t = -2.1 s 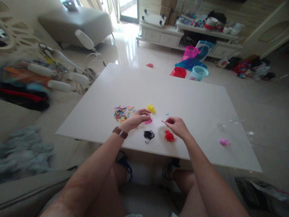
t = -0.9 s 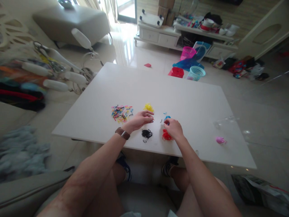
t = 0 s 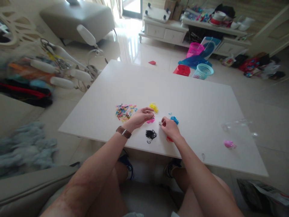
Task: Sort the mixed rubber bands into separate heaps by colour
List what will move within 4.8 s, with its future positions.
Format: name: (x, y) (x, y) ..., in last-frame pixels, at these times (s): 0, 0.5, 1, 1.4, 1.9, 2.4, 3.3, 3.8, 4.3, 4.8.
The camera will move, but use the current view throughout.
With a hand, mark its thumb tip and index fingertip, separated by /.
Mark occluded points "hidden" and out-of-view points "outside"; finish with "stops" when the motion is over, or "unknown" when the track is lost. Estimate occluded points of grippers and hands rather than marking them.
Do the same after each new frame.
black rubber band: (160, 124) (153, 129) hidden hidden hidden hidden hidden hidden hidden hidden
blue rubber band: hidden hidden (156, 118) (173, 115) hidden hidden hidden hidden hidden hidden
red rubber band: hidden hidden hidden hidden hidden (157, 119) (170, 132) hidden hidden hidden
black rubber band: hidden hidden hidden hidden hidden hidden hidden (151, 116) (153, 127) (155, 132)
left hand: (155, 115)/(153, 112) (156, 114)/(153, 112) (158, 117)/(156, 114) (156, 116)/(154, 113) (157, 115)/(155, 114) (158, 118)/(157, 116) (153, 116)/(152, 113) (152, 116)/(152, 115) (154, 124)/(154, 121) (154, 133)/(156, 132)
right hand: (164, 126)/(161, 124) (154, 130)/(154, 129) (156, 120)/(156, 121) (174, 116)/(174, 118) (173, 118)/(173, 120) (158, 120)/(157, 121) (173, 134)/(173, 134) (172, 127)/(170, 127) (171, 125)/(169, 126) (168, 126)/(167, 127)

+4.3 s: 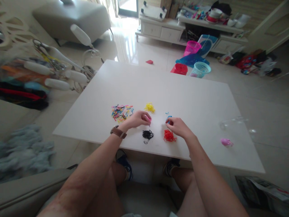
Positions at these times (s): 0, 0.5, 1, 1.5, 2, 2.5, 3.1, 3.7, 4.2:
black rubber band: (149, 127) (152, 133) hidden hidden hidden hidden hidden hidden hidden
blue rubber band: hidden hidden hidden hidden hidden (147, 119) (148, 119) (171, 113) hidden
left hand: (150, 125)/(150, 121) (151, 133)/(152, 132) (126, 118)/(127, 115) (125, 116)/(125, 117) (132, 113)/(131, 114) (147, 118)/(145, 119) stops
right hand: (167, 124)/(166, 125) (165, 126)/(164, 127) (165, 125)/(164, 127) (161, 126)/(160, 127) (158, 125)/(157, 127) (149, 121)/(149, 117) (149, 120)/(150, 120) (174, 113)/(174, 114) (166, 117)/(165, 117)

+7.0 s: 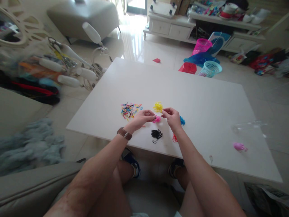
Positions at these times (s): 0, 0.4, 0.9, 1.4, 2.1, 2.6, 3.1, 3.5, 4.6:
black rubber band: (155, 118) (158, 126) hidden hidden hidden hidden hidden hidden hidden
blue rubber band: hidden hidden hidden (143, 119) (151, 122) (154, 123) (183, 119) hidden hidden
red rubber band: (144, 126) (144, 126) (144, 126) (144, 126) (149, 125) (152, 124) (167, 132) (183, 134) hidden
left hand: (157, 117)/(154, 117) (157, 128)/(158, 127) (153, 126)/(154, 126) (144, 126)/(146, 122) (149, 126)/(152, 121) (154, 125)/(154, 120) (166, 132)/(168, 128) (179, 135)/(182, 133) (127, 112)/(126, 110)
right hand: (162, 111)/(162, 111) (161, 112)/(161, 114) (161, 114)/(161, 116) (156, 128)/(161, 133) (156, 124)/(153, 123) (157, 123)/(155, 125) (184, 119)/(183, 119) (186, 117)/(185, 116) (184, 116)/(182, 116)

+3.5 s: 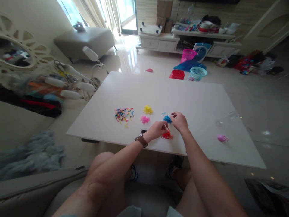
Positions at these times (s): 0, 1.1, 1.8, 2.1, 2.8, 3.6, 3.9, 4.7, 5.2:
red rubber band: hidden hidden hidden hidden hidden hidden (144, 117) (157, 115) (167, 130)
left hand: (165, 131)/(168, 129) (119, 116)/(119, 114) (120, 115)/(121, 116) (120, 114)/(120, 114) (121, 114)/(122, 114) (130, 114)/(130, 113) (143, 117)/(143, 117) (153, 116)/(151, 116) (155, 118)/(152, 118)
right hand: (171, 116)/(171, 115) (169, 115)/(168, 115) (164, 116)/(164, 116) (163, 116)/(163, 117) (161, 117)/(161, 118) (157, 117)/(156, 118) (147, 119)/(147, 118) (159, 115)/(158, 117) (168, 132)/(170, 133)

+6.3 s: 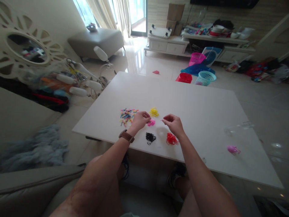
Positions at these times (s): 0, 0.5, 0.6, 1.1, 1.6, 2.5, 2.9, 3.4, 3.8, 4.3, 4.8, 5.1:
pink rubber band: (163, 121) (167, 118) (166, 118) (168, 125) (157, 126) hidden hidden hidden hidden hidden hidden hidden
yellow rubber band: (150, 118) (153, 110) hidden hidden hidden hidden hidden hidden hidden hidden hidden hidden
red rubber band: hidden hidden hidden hidden hidden hidden hidden hidden hidden (132, 115) (147, 115) (153, 121)
left hand: (153, 119)/(151, 118) (153, 110)/(152, 109) (152, 110)/(151, 109) (137, 112)/(138, 112) (138, 111)/(138, 113) (126, 120)/(129, 117) (130, 121)/(131, 119) (128, 116)/(129, 115) (131, 121)/(132, 119) (131, 117)/(132, 118) (149, 117)/(148, 117) (154, 124)/(154, 125)
right hand: (162, 120)/(163, 120) (166, 118)/(168, 118) (166, 118)/(167, 119) (169, 125)/(168, 125) (159, 125)/(159, 125) (161, 121)/(160, 120) (164, 122)/(163, 122) (163, 123)/(162, 123) (163, 123)/(161, 124) (164, 124)/(163, 125) (158, 122)/(157, 123) (154, 122)/(154, 121)

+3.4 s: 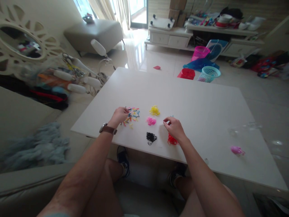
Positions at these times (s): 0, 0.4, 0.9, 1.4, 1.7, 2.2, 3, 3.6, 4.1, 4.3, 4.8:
red rubber band: hidden hidden (132, 114) (148, 115) (154, 121) (155, 125) (171, 127) (172, 135) hidden hidden hidden
yellow rubber band: hidden hidden hidden hidden hidden hidden (156, 129) (154, 110) hidden hidden hidden
left hand: (127, 116)/(129, 114) (131, 120)/(132, 118) (131, 116)/(131, 117) (149, 117)/(148, 117) (155, 124)/(155, 125) (155, 129)/(155, 130) (156, 131)/(156, 129) (156, 109)/(153, 109) (149, 107)/(148, 106) (137, 106)/(136, 105) (135, 116)/(137, 114)
right hand: (165, 122)/(163, 123) (164, 123)/(163, 124) (165, 124)/(164, 125) (159, 122)/(158, 123) (155, 122)/(155, 121) (156, 126)/(154, 126) (171, 127)/(171, 127) (174, 136)/(173, 137) (173, 131)/(172, 131) (172, 128)/(171, 129) (168, 124)/(167, 126)

